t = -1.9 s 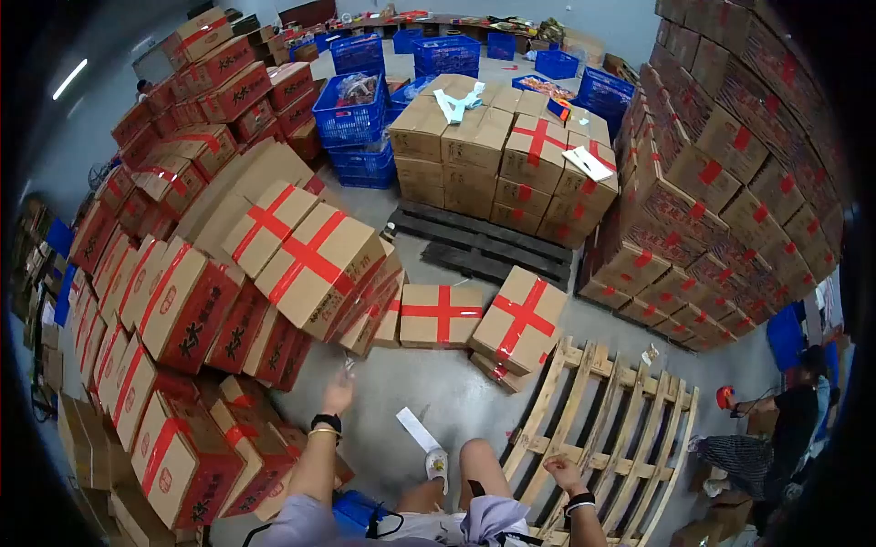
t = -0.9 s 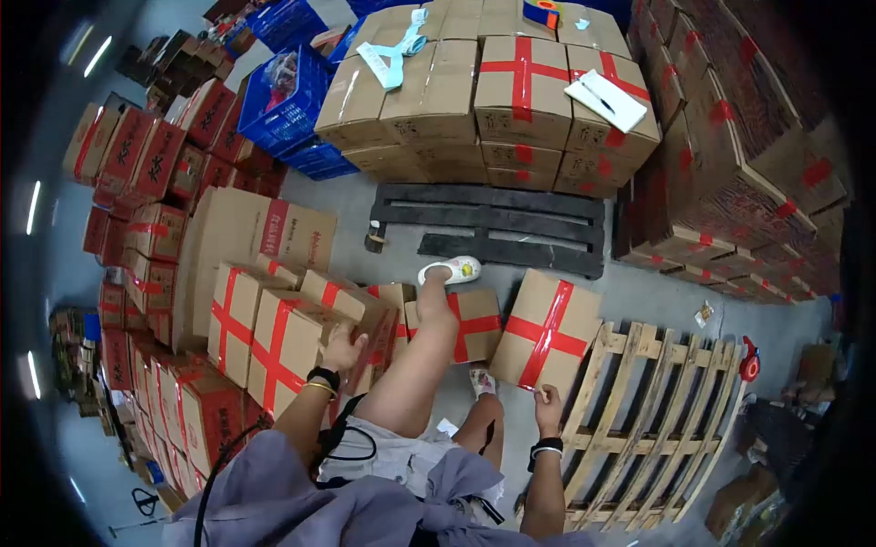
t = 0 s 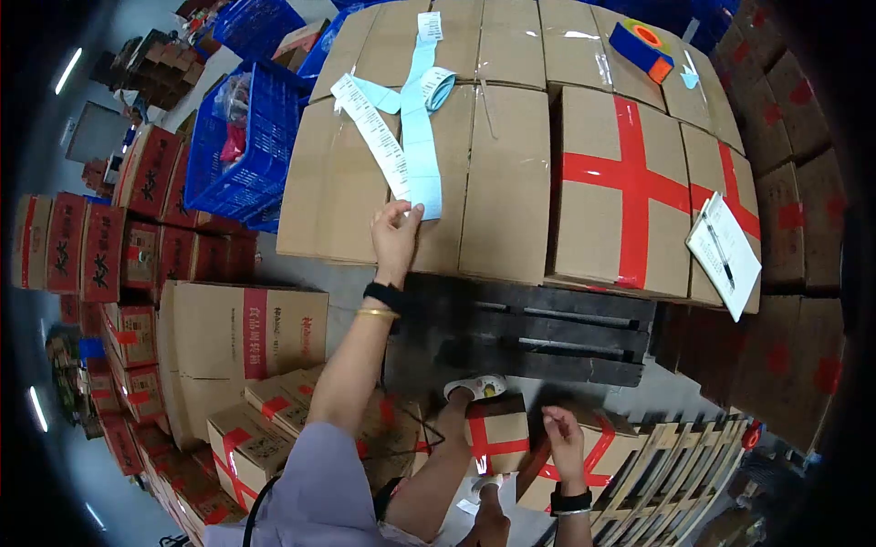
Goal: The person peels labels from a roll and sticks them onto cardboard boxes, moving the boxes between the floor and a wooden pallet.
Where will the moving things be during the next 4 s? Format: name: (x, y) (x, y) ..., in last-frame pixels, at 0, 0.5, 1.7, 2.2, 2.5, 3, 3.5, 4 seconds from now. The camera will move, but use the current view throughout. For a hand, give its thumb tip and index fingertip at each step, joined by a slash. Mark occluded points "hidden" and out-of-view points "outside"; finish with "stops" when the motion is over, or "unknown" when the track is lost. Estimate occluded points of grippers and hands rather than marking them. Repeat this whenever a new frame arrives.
long label strip with blue backing: (405, 164) (401, 272) (519, 460) (508, 531) (527, 499) (547, 477) (487, 453) (418, 402)
left hand: (416, 210)/(410, 211) (421, 332)/(399, 305) (507, 481)/(540, 458) (497, 522)/(519, 518) (491, 486)/(504, 477) (516, 492)/(533, 462) (500, 469)/(508, 457) (435, 425)/(446, 412)
right hand: (549, 420)/(547, 412) (464, 291)/(459, 284) (564, 544)/(563, 537) (617, 518)/(599, 499) (644, 504)/(615, 476) (585, 473)/(592, 464) (515, 466)/(521, 461) (456, 414)/(456, 411)

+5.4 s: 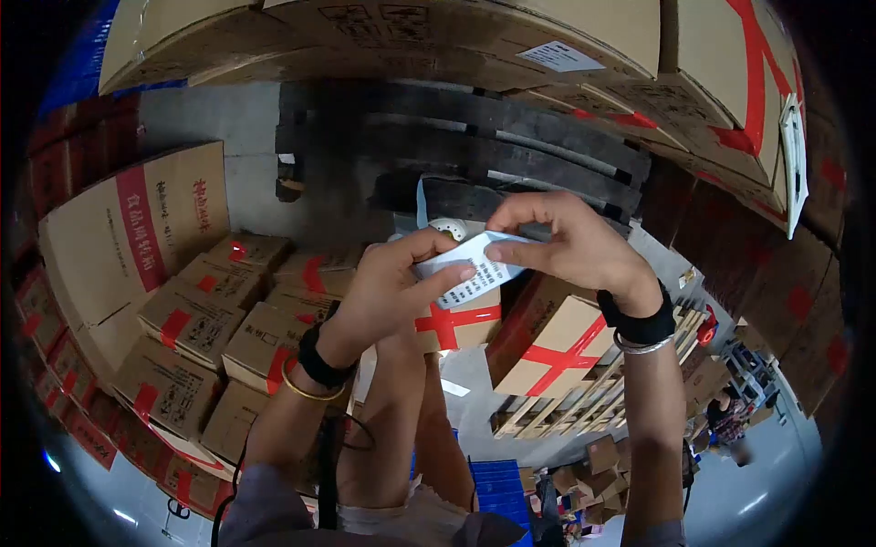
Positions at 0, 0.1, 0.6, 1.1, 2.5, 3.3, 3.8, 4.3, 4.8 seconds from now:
long label strip with blue backing: (465, 271) (481, 268) (441, 284) (399, 265) (420, 233) (404, 216) (402, 204) (407, 243) (333, 365)
white printed label: hidden hidden (465, 298) (491, 101) (497, 77) stops
white printed label: hidden hidden hidden hidden (433, 246) (483, 92) hidden hidden hidden
white printed label: hidden hidden hidden hidden hidden hidden hidden (416, 258) (377, 416)
left hand: (465, 280)/(460, 266) (459, 289)/(457, 274) (457, 309)/(458, 285) (404, 289)/(406, 270) (437, 253)/(438, 234) (406, 245)/(401, 229) (402, 232)/(396, 216) (409, 266)/(406, 252) (379, 408)/(381, 376)
right hand: (495, 262)/(489, 233) (525, 260)/(520, 234) (488, 287)/(485, 282) (524, 98)/(527, 101) (445, 229)/(448, 228) (492, 87)/(505, 89) (472, 86)/(483, 82) (418, 242)/(417, 233) (389, 423)/(401, 395)

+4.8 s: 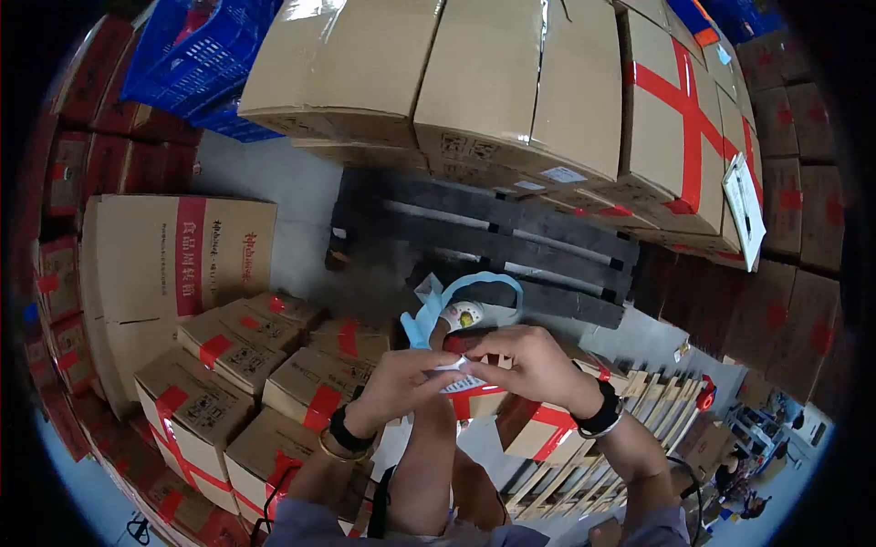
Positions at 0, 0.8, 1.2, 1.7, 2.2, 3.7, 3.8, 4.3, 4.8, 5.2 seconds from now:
long label strip with blue backing: (431, 342) (386, 337) (386, 314) (380, 282) (378, 280) (382, 287) (381, 286) (379, 260) (389, 264) (388, 293)
white printed label: (458, 377) (371, 140) (382, 130) stops
white printed label: hidden hidden hidden (375, 305) (393, 319) (394, 162) stops
white printed label: hidden hidden hidden hidden hidden hidden hidden (389, 294) (399, 295) (418, 206)
left hand: (457, 378)/(459, 356) (390, 356)/(390, 345) (384, 343)/(386, 331) (366, 290)/(365, 298) (387, 322)/(392, 312) (384, 313)/(387, 312) (383, 311)/(385, 309) (386, 290)/(384, 292) (399, 300)/(395, 291) (391, 323)/(384, 325)
right hand: (472, 373)/(477, 360) (379, 134)/(393, 144) (402, 156)/(412, 172) (375, 297)/(378, 284) (392, 305)/(398, 302) (402, 156)/(410, 166) (417, 168)/(420, 179) (384, 278)/(388, 277) (398, 285)/(404, 285) (427, 193)/(429, 201)

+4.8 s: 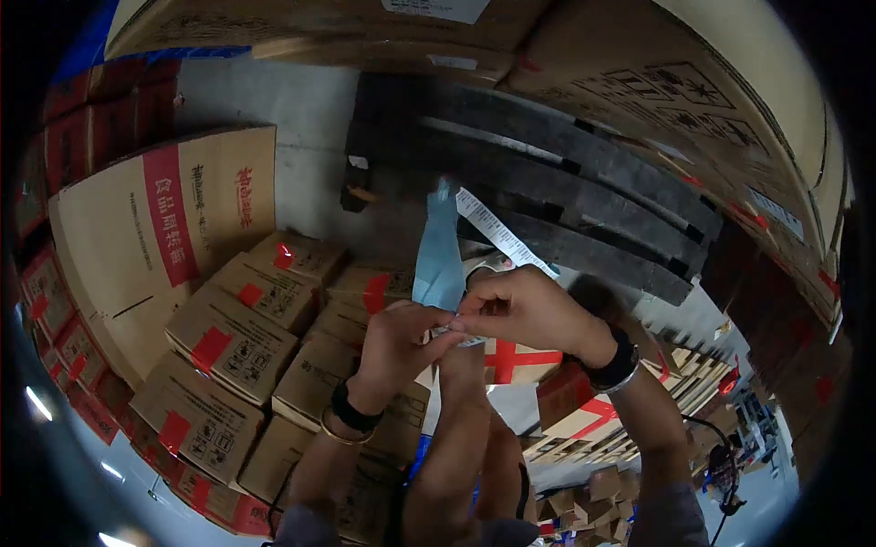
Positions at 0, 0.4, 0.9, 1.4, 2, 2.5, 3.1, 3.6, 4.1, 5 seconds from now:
long label strip with blue backing: (441, 273) (432, 282) (434, 255) (451, 256) (635, 454) (658, 526) (628, 532) (677, 533) hidden hidden
white printed label: (458, 335) (485, 147) hidden hidden hidden (470, 82) stops
left hand: (456, 335)/(450, 316) (437, 334)/(425, 331) (446, 307)/(435, 303) (463, 317)/(448, 320) (602, 482)/(599, 464) (613, 535)/(617, 521) (602, 544)/(605, 534) unknown
right hand: (462, 333)/(469, 321) (505, 129)/(509, 144) (480, 90)/(488, 96) (469, 120)/(471, 116) (625, 476)/(614, 462) (632, 537)/(644, 528) (602, 543)/(607, 539) (700, 495)/(697, 494) unknown

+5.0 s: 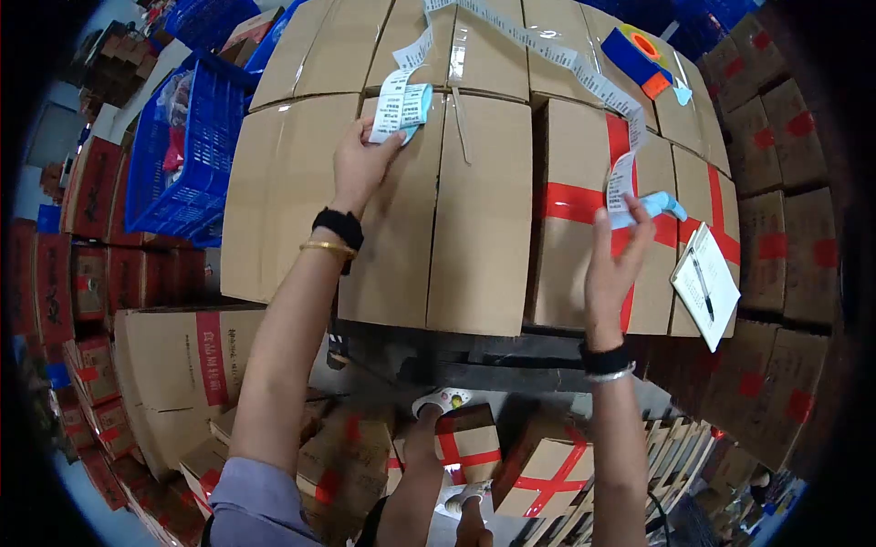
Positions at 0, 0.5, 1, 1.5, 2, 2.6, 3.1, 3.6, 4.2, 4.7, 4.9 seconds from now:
long label strip with blue backing: (547, 52) (451, 43) stops
small roll of labels: (404, 107) (493, 415) (568, 523) (533, 494) (525, 451) (574, 448) (572, 448) (568, 442) (536, 431) (536, 428) (541, 425)
white printed label: hidden (533, 426) (571, 540) (636, 488) (705, 342) hidden hidden hidden hidden (703, 335) (703, 335)
white printed label: hidden hidden hidden hidden hidden (563, 455) (571, 448) (570, 448) (629, 332) stops
left hand: (401, 136)/(378, 119) (514, 470)/(506, 443) (551, 538)/(554, 533) (521, 515)/(525, 500) (508, 472)/(510, 458) (567, 449)/(565, 446) (553, 465)/(555, 459) (547, 455)/(546, 447) (530, 448)/(528, 439) (533, 442)/(530, 435) (535, 441)/(534, 435)
right hand: (603, 212)/(628, 200) (546, 441)/(542, 422) (571, 541)/(584, 530) (645, 477)/(642, 486) (711, 334)/(717, 339) (620, 416)/(622, 401) (612, 432)/(622, 424) (588, 441)/(587, 443) (641, 334)/(648, 341) (619, 367)/(631, 355) (550, 443)/(551, 430)

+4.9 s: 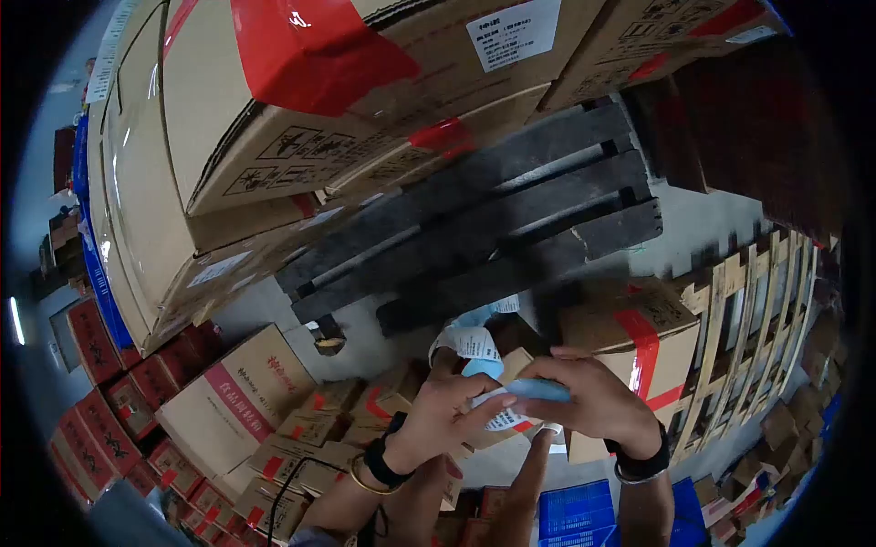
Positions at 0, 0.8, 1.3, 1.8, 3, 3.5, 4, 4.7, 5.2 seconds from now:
small roll of labels: (490, 376) (488, 370) (473, 368) (468, 360) (536, 339) (542, 360) (487, 356) (495, 341) (537, 354)
white printed label: (504, 413) (518, 404) (558, 251) (510, 116) (504, 110) stops
white printed label: hidden hidden hidden hidden (546, 333) (550, 366) (691, 83) (680, 64) hidden
left hand: (500, 407)/(500, 391) (500, 421)/(500, 402) (464, 409)/(462, 386) (470, 402)/(467, 377) (498, 379)/(501, 363) (518, 389)/(522, 359) (482, 376)/(481, 347) (492, 368)/(486, 356) (507, 388)/(504, 370)
right hand: (520, 413)/(522, 379) (513, 410)/(534, 388) (582, 219)/(583, 240) (517, 110)/(529, 126) (572, 300)/(582, 283) (581, 339)/(573, 332) (707, 69)/(697, 78) (607, 115)/(620, 93) (572, 337)/(569, 322)

